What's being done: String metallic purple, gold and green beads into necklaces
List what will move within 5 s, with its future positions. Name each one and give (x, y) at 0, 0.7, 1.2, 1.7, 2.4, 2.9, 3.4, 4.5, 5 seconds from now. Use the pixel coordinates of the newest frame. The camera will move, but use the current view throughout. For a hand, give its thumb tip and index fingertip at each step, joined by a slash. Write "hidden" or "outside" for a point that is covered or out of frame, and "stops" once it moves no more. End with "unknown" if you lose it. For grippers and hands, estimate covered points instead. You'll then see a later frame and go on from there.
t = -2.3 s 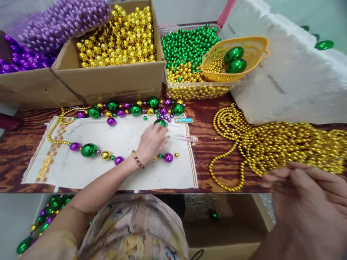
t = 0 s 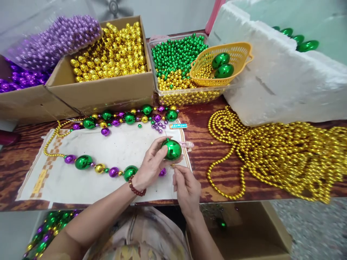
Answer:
large green oval bead: (172, 149) (182, 152) (182, 154) (178, 159) (178, 158) (186, 150) (185, 151) (183, 152) (181, 154)
small lilac bead: hidden hidden hidden (155, 129) (165, 135) (181, 139) (179, 140) (176, 140) (172, 142)
medium gold bead: hidden hidden hidden hidden hidden hidden hidden (160, 111) (162, 119)
long beading needle: (173, 162) (176, 140) (174, 141) (169, 147) (172, 147) (180, 134) (177, 134) (173, 134) (170, 136)
left hand: (169, 147)/(170, 139) (152, 128)/(155, 126) (156, 126)/(156, 125) (155, 127)/(157, 128) (167, 134)/(166, 130) (121, 60)/(125, 63) (125, 77)/(127, 74) (160, 109)/(164, 103) (159, 116)/(162, 116)
right hand: (176, 170)/(171, 168) (185, 164)/(184, 165) (186, 166)/(186, 167) (185, 169)/(182, 171) (182, 167)/(180, 170) (188, 159)/(187, 160) (188, 159)/(188, 161) (189, 162)/(186, 164) (188, 165)/(185, 167)

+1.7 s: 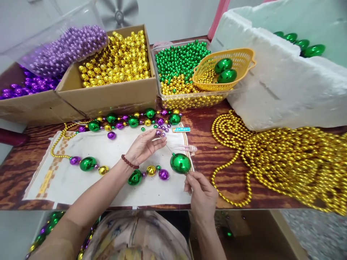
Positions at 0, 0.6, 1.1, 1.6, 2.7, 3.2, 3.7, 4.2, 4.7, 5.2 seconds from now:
large green oval bead: (181, 163) (181, 162) (189, 155) (188, 155) (186, 156) (184, 159) (185, 159) (184, 158) stops
small lilac bead: (158, 133) (168, 139) (184, 143) (182, 144) (179, 144) (175, 146) (177, 146) stops
medium gold bead: hidden hidden hidden hidden (163, 116) (165, 123) (167, 123) (172, 126) (177, 133) (178, 134)
long beading needle: (172, 151) (175, 151) (183, 138) (180, 138) (176, 138) (173, 140) (175, 141) (175, 139) (177, 143) (179, 143)
left hand: (158, 130)/(160, 131) (170, 138)/(169, 134) (126, 67)/(130, 69) (129, 82)/(131, 79) (163, 114)/(168, 108) (162, 120)/(165, 120) (165, 120)/(166, 119) (172, 126)/(172, 121) (177, 132)/(178, 126) (179, 133)/(180, 128)
right hand: (188, 174)/(186, 176) (185, 172)/(183, 175) (191, 164)/(190, 164) (191, 163)/(191, 165) (192, 166)/(189, 168) (191, 170)/(188, 171) (191, 170)/(189, 172) (189, 167)/(187, 170) (184, 166)/(182, 169) (187, 166)/(185, 169)

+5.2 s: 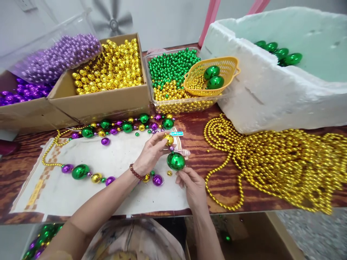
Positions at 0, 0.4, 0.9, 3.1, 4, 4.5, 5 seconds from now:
large green oval bead: (176, 161) (177, 157) (176, 164) (178, 171) (173, 171) stops
small lilac bead: (171, 149) (175, 144) (184, 154) hidden (161, 160) stops
medium gold bead: (169, 139) (175, 135) (190, 146) (176, 151) (157, 155) stops
long beading needle: (171, 147) (183, 144) (199, 138) hidden (254, 140) (185, 146) (179, 151)
left hand: (169, 139)/(170, 134) (176, 131)/(176, 129) (199, 143)/(199, 144) (181, 152)/(181, 149) (158, 152)/(154, 151) (132, 132)/(135, 131) (134, 133)/(138, 136)
right hand: (179, 170)/(178, 174) (179, 166)/(178, 172) (194, 136)/(194, 138) outside (228, 153)/(232, 141) (193, 149)/(190, 144) (193, 156)/(189, 152)

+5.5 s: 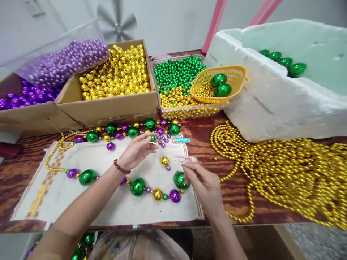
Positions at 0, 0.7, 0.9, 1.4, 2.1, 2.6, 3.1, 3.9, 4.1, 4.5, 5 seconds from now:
small green bead: (153, 139) (154, 139) (155, 138) (190, 156) (184, 156) (182, 157) (179, 162) stops
medium purple bead: (111, 146) (111, 146) (111, 146) (109, 146) (106, 146) (138, 139) (151, 135) (153, 132) (154, 133) (165, 138) (166, 137)
long beading needle: (173, 159) (170, 155) (170, 153) (185, 148) (178, 142) (174, 144) (171, 151) stops
left hand: (152, 137)/(157, 135) (153, 137)/(157, 134) (155, 138)/(157, 132) (120, 145)/(120, 139) (110, 148)/(109, 143) (135, 138)/(139, 133) (149, 132)/(151, 129) (151, 126)/(156, 128) (152, 126)/(157, 128) (164, 134)/(168, 129) (166, 132)/(171, 129)
right hand: (186, 168)/(181, 168) (185, 172)/(180, 171) (184, 171)/(180, 171) (191, 163)/(188, 164) (187, 163)/(185, 162) (185, 166)/(182, 163) (185, 170)/(179, 167) (185, 171)/(180, 169) stops

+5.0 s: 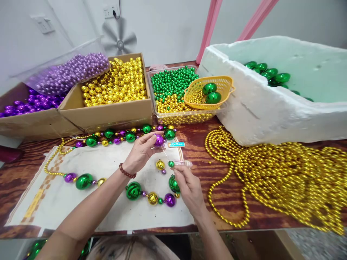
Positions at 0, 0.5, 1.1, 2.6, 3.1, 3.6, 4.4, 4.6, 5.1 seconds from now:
small green bead: (171, 164) (172, 164) (172, 160) (192, 158) (186, 155) (187, 154) (179, 158) (175, 150) hidden
medium purple bead: (159, 140) (160, 140) (169, 149) (194, 148) (188, 146) (188, 144) (175, 149) (172, 141) (165, 144)
small gold bead: hidden hidden hidden hidden hidden (183, 105) (164, 120) (168, 126) hidden
long beading needle: (166, 155) (167, 154) (167, 149) (191, 135) (185, 134) (183, 131) (170, 137) (171, 137) (176, 125)
left hand: (158, 135)/(163, 133) (159, 135)/(164, 133) (167, 141)/(171, 142) (163, 113)/(166, 108) (163, 112)/(166, 111) (179, 103)/(181, 104) (164, 118)/(167, 116) (167, 126)/(171, 124) (177, 131)/(177, 136)
right hand: (177, 171)/(171, 172) (177, 170)/(172, 172) (177, 167)/(171, 168) (191, 161)/(191, 164) (186, 160)/(185, 163) (188, 159)/(187, 161) (181, 164)/(179, 167) (178, 158)/(178, 153) (175, 145)/(176, 138)

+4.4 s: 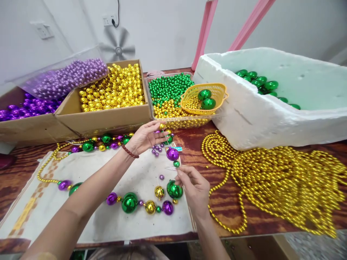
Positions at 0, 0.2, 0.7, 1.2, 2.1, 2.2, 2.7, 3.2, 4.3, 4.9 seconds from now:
small green bead: (176, 164) (173, 155) hidden hidden (159, 173) stops
medium purple bead: (172, 155) (169, 147) (162, 149) (163, 156) (163, 170) (162, 167) (150, 172) stops
small gold bead: (162, 126) (165, 132) hidden hidden hidden hidden (148, 170) (142, 174) (142, 171) (142, 171)
long beading needle: (168, 142) (168, 142) (173, 131) (204, 132) (227, 69) (194, 93) (172, 123) (186, 118) (176, 143) (178, 150)
left hand: (162, 124)/(164, 122) (165, 132)/(168, 130) (174, 136)/(174, 142) (173, 149)/(169, 156) (164, 158)/(166, 160) (162, 159)/(164, 161) (150, 169)/(151, 170) (143, 172)/(144, 172) (147, 134)/(145, 142) (165, 112)/(169, 113)
right hand: (178, 170)/(177, 172) (175, 163)/(175, 158) (172, 150)/(173, 143) (182, 139)/(182, 140) (209, 100)/(204, 114) (191, 106)/(188, 119) (171, 137)/(172, 144) (178, 145)/(176, 148) (172, 163)/(170, 164) (174, 166)/(172, 168)

